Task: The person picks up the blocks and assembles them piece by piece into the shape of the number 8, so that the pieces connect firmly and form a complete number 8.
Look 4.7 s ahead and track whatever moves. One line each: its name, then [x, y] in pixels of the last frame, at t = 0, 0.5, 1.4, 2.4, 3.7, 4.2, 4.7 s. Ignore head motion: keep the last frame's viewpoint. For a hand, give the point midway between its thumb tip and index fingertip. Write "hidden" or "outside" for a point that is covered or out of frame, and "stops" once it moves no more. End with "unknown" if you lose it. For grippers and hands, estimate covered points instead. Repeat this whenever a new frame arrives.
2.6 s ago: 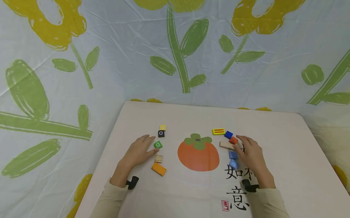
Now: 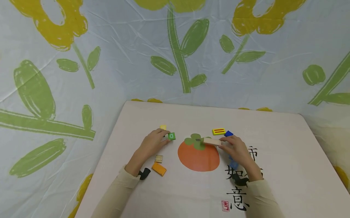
green letter block: [172, 136] [186, 132] [190, 134] stops
long plain wooden block: [212, 142] [202, 140] stops
left hand: [170, 138] [185, 133] [189, 135] [190, 136] [162, 132] [160, 134] [160, 135]
right hand: [221, 145] [211, 142] stops

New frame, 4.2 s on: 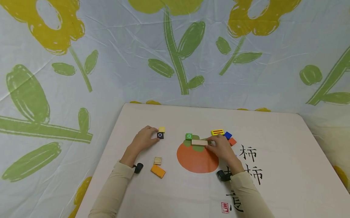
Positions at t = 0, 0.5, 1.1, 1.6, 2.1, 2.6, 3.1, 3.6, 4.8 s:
black letter block: [160, 136] [161, 136] [172, 140] [186, 145] [189, 148] stops
left hand: [159, 136] [159, 137] [171, 142] [184, 146] [187, 148] stops
right hand: [207, 145] [207, 145] [207, 145] [207, 145] [207, 145] [207, 145] [207, 145] [217, 140] [236, 144]

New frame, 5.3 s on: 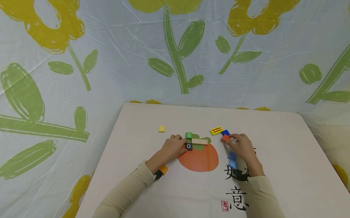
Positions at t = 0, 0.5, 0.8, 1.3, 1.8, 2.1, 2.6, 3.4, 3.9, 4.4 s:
red square block: [226, 139] [214, 137] [212, 136] stops
right hand: [229, 141] [217, 138] [215, 138] [213, 137] [212, 138] [213, 136] [224, 139] [237, 155] [235, 157] [232, 154]

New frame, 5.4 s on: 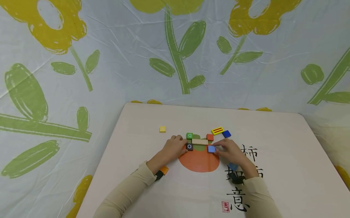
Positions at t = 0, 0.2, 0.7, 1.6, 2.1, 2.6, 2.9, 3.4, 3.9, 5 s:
small square wooden block: hidden hidden hidden [160, 159] [160, 159] [159, 158] [160, 156] [173, 154] [184, 154] [189, 155]

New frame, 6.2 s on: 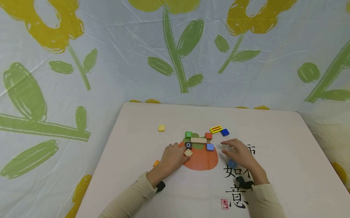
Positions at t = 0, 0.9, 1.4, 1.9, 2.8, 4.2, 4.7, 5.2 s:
light blue patterned block: [231, 163] [232, 164] [225, 159] [213, 155] [211, 155] stops
orange rectangular block: [156, 163] [156, 163] [156, 163] [156, 163] [156, 163] [156, 163] [157, 168] [163, 166]
left hand: [188, 156] [187, 157] [188, 157] [188, 157] [187, 157] [160, 166] [159, 168] [164, 165]
right hand: [223, 148] [235, 168] [228, 162] [217, 158] [214, 158] stops

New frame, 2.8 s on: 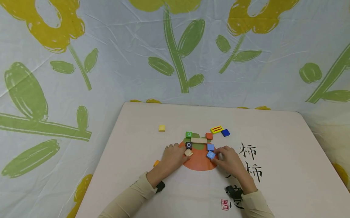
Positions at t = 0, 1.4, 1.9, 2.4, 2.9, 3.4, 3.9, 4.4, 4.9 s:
orange rectangular block: [156, 163] [156, 163] [160, 168] [165, 165] [184, 154] [198, 157] [201, 158] stops
left hand: [188, 157] [160, 166] [159, 168] [164, 165] [183, 155] [198, 157] [201, 158] stops

